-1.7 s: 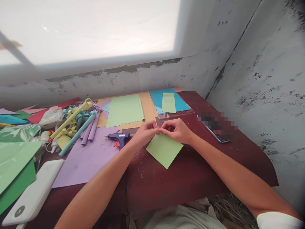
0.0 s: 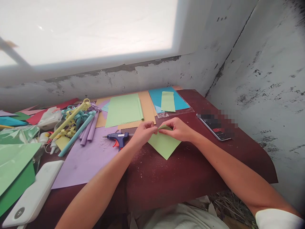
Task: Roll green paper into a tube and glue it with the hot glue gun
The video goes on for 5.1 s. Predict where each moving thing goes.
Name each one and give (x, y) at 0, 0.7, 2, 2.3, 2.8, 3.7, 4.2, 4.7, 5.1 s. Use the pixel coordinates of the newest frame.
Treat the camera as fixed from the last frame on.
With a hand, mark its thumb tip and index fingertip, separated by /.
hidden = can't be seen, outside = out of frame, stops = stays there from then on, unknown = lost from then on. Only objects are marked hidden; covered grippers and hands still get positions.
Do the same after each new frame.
folded light green paper: (165, 141) (165, 141) (164, 133) (165, 135) (163, 132) (160, 129) (163, 145) (164, 139) (165, 139)
left hand: (157, 131)/(150, 132) (157, 131)/(150, 132) (161, 126)/(159, 128) (162, 128)/(164, 129) (163, 129)/(166, 131) (157, 121)/(157, 120) (160, 128)/(158, 130) (156, 129)/(151, 131) (155, 129)/(150, 131)
right hand: (160, 131)/(158, 134) (158, 132)/(156, 133) (163, 122)/(163, 119) (166, 125)/(166, 122) (168, 124)/(168, 122) (173, 113)/(172, 114) (162, 129)/(161, 132) (164, 124)/(163, 127) (164, 122)/(162, 124)

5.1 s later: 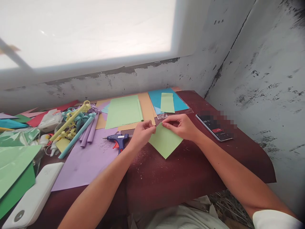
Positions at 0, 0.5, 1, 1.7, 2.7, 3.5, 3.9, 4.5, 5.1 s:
folded light green paper: (165, 140) (163, 135) (162, 129) (161, 127) (164, 143) (164, 138) (164, 139) (167, 131) (162, 118)
left hand: (155, 130)/(150, 132) (159, 124)/(160, 125) (164, 128)/(166, 128) (164, 127)/(165, 128) (159, 130)/(155, 131) (158, 131)/(153, 132) (157, 131)/(150, 133) (154, 129)/(152, 130) (151, 117)/(150, 121)
right hand: (164, 124)/(162, 125) (163, 122)/(162, 122) (168, 127)/(169, 126) (169, 124)/(172, 125) (160, 129)/(158, 130) (159, 131)/(157, 132) (159, 131)/(156, 133) (164, 123)/(163, 125) (168, 114)/(166, 117)

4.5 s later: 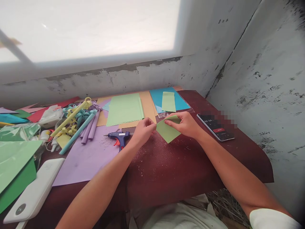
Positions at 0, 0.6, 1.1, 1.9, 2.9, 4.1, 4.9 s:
folded light green paper: (168, 129) (164, 117) (163, 116) (167, 138) (159, 117) (165, 123) (160, 120)
left hand: (156, 127)/(154, 128) (153, 115)/(151, 119) (153, 115)/(155, 120) (165, 128)/(164, 133) (155, 117)/(153, 114) (161, 128)/(161, 119) (158, 122)/(155, 112)
right hand: (166, 121)/(164, 123) (170, 113)/(168, 116) (170, 113)/(169, 115) (169, 126)/(167, 122) (169, 115)/(169, 112) (176, 107)/(175, 108) (168, 117)/(167, 110)

